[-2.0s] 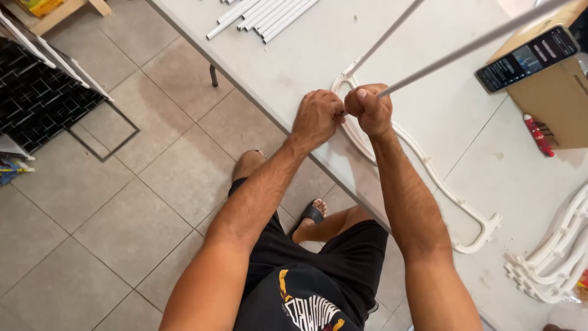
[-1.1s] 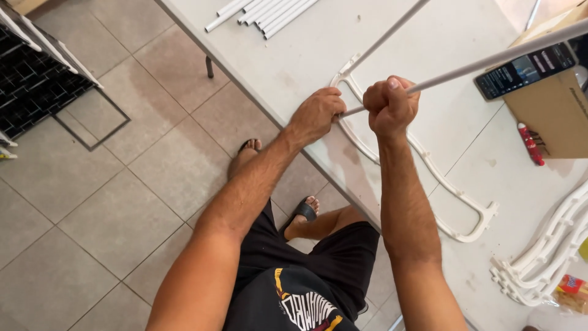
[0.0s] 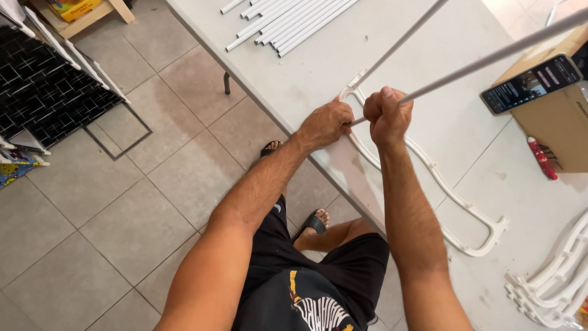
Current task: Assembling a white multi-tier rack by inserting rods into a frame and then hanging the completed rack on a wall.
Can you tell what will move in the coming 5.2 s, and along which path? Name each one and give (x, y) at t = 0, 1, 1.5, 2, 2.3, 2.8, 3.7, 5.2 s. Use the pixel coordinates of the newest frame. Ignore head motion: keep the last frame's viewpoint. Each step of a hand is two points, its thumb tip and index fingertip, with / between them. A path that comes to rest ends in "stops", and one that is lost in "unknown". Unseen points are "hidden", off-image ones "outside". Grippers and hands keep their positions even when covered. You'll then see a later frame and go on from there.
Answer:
white rod: (469, 69) (435, 68) stops
white rod: hidden outside (367, 19) (267, 23) outside outside (470, 84) (481, 89)
white rod: hidden outside (365, 17) (251, 101) outside (480, 92) (436, 77) (578, 183)
left hand: (351, 131)/(349, 127) (304, 45)/(296, 26) (307, 53)/(301, 55) (268, 172)/(274, 193) (361, 250)/(346, 256) (386, 132)/(377, 136) (383, 126)/(380, 133) (385, 166)/(388, 160)
right hand: (387, 86)/(382, 119) (385, 246)/(386, 245) (367, 242)/(370, 240) (361, 260)/(364, 257) (379, 251)/(368, 218) (475, 115)/(450, 128) (418, 92)/(412, 119) (433, 155)/(413, 171)

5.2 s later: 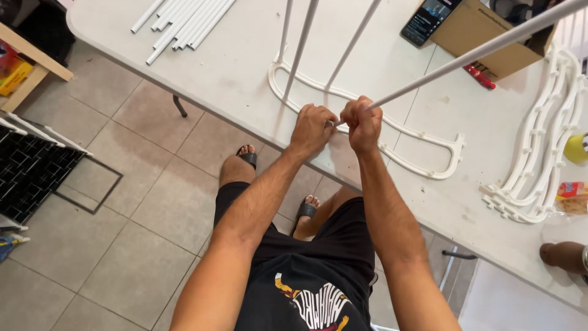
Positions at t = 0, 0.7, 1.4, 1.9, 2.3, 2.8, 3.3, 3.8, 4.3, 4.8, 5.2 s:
white rod: (455, 64) (394, 57) (402, 44) stops
white rod: hidden hidden hidden outside outside (289, 158) (525, 187) (515, 72) (469, 61) (426, 59) (423, 64)
white rod: hidden hidden hidden outside outside (282, 156) (407, 77) (390, 64) (381, 67) (377, 76) (376, 78)
left hand: (336, 130)/(337, 123) (337, 131)/(335, 125) (224, 74)/(218, 60) (225, 40)/(210, 31) (230, 45)/(228, 45) (271, 206)/(264, 205) (354, 154)/(348, 163) (365, 116)/(366, 124) stops
right hand: (365, 101)/(356, 122) (347, 95)/(349, 118) (366, 126)/(383, 115) (364, 172)/(366, 171) (357, 174)/(360, 172) (335, 199)/(335, 188) (494, 178)/(477, 161) (435, 82)/(424, 82) (427, 74)/(412, 79) (413, 56)/(405, 84) (403, 63)/(399, 85)

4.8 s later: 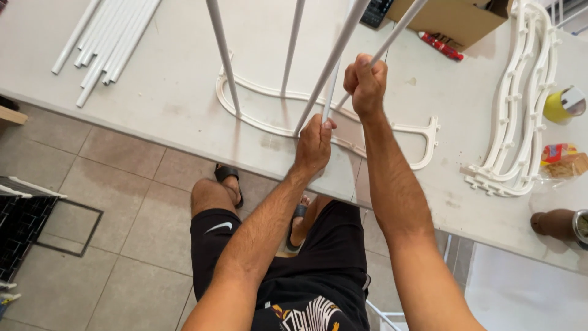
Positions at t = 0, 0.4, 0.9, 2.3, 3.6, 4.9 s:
white rod: (379, 54) (379, 59) (390, 57) (366, 66) stops
white rod: (333, 78) (333, 81) (339, 77) (498, 153) (455, 90) (416, 93)
left hand: (327, 122)/(331, 128) (327, 123)/(331, 130) (326, 123)/(331, 132) (354, 152)/(356, 141) (352, 150)/(352, 140) (133, 72)/(119, 75)
right hand: (363, 55)/(363, 83) (357, 61)/(358, 84) (355, 64)/(355, 94) (397, 139)/(381, 156) (384, 110)/(368, 133) (340, 155)/(351, 140)

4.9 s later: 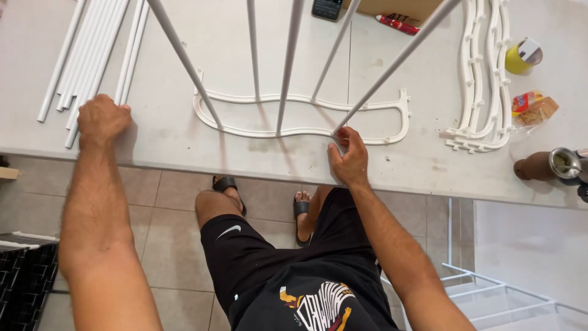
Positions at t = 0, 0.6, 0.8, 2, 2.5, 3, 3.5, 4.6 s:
white rod: (135, 52) (33, 177) (151, 222) (476, 184) (489, 164) (470, 48) (422, 52) (411, 61)
white rod: (129, 51) (26, 159) (157, 199) (333, 108) (303, 60) (305, 64) (304, 68) (325, 99)
left hand: (122, 108)/(110, 113) (109, 213)/(124, 208) (211, 265)/(222, 260) (320, 204)/(322, 213) (315, 121)/(314, 133) (304, 116)/(304, 131) (305, 116)/(303, 130) (326, 198)/(324, 206)
right hand: (332, 144)/(339, 129) (337, 144)/(350, 130) (319, 188)/(321, 169) (408, 198)/(402, 183) (442, 186)/(431, 169) (415, 68)/(399, 89) (385, 71)/(386, 94) (399, 124)/(406, 117)

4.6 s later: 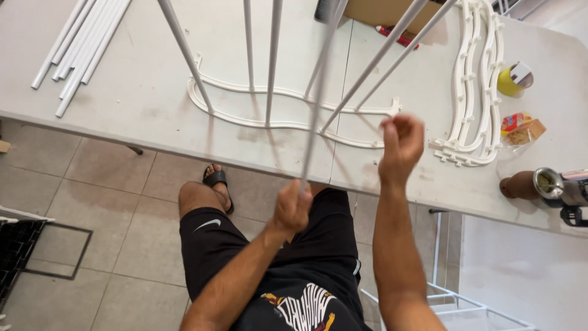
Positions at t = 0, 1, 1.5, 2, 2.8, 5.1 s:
white rod: (319, 97) (495, 125) (481, 111) (483, 91) (467, 81) (467, 81)
white wavy plastic side frame: (476, 83) (476, 83) (476, 83) (476, 83) (485, 94) hidden
left hand: (308, 191)/(306, 200) (369, 151)/(372, 145) (373, 150)/(374, 146) (372, 151)/(372, 146) (376, 149)/(374, 144) (247, 220)/(249, 218)
right hand: (385, 123)/(393, 118) (425, 134)/(407, 146) (414, 128)/(405, 144) (401, 124)/(406, 141) (465, 144)/(483, 146) unknown

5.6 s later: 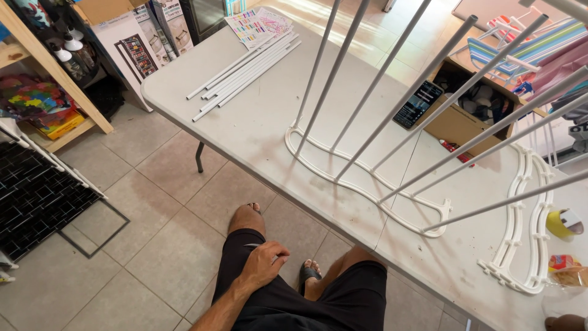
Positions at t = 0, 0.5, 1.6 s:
white wavy plastic side frame: hidden outside (497, 208)

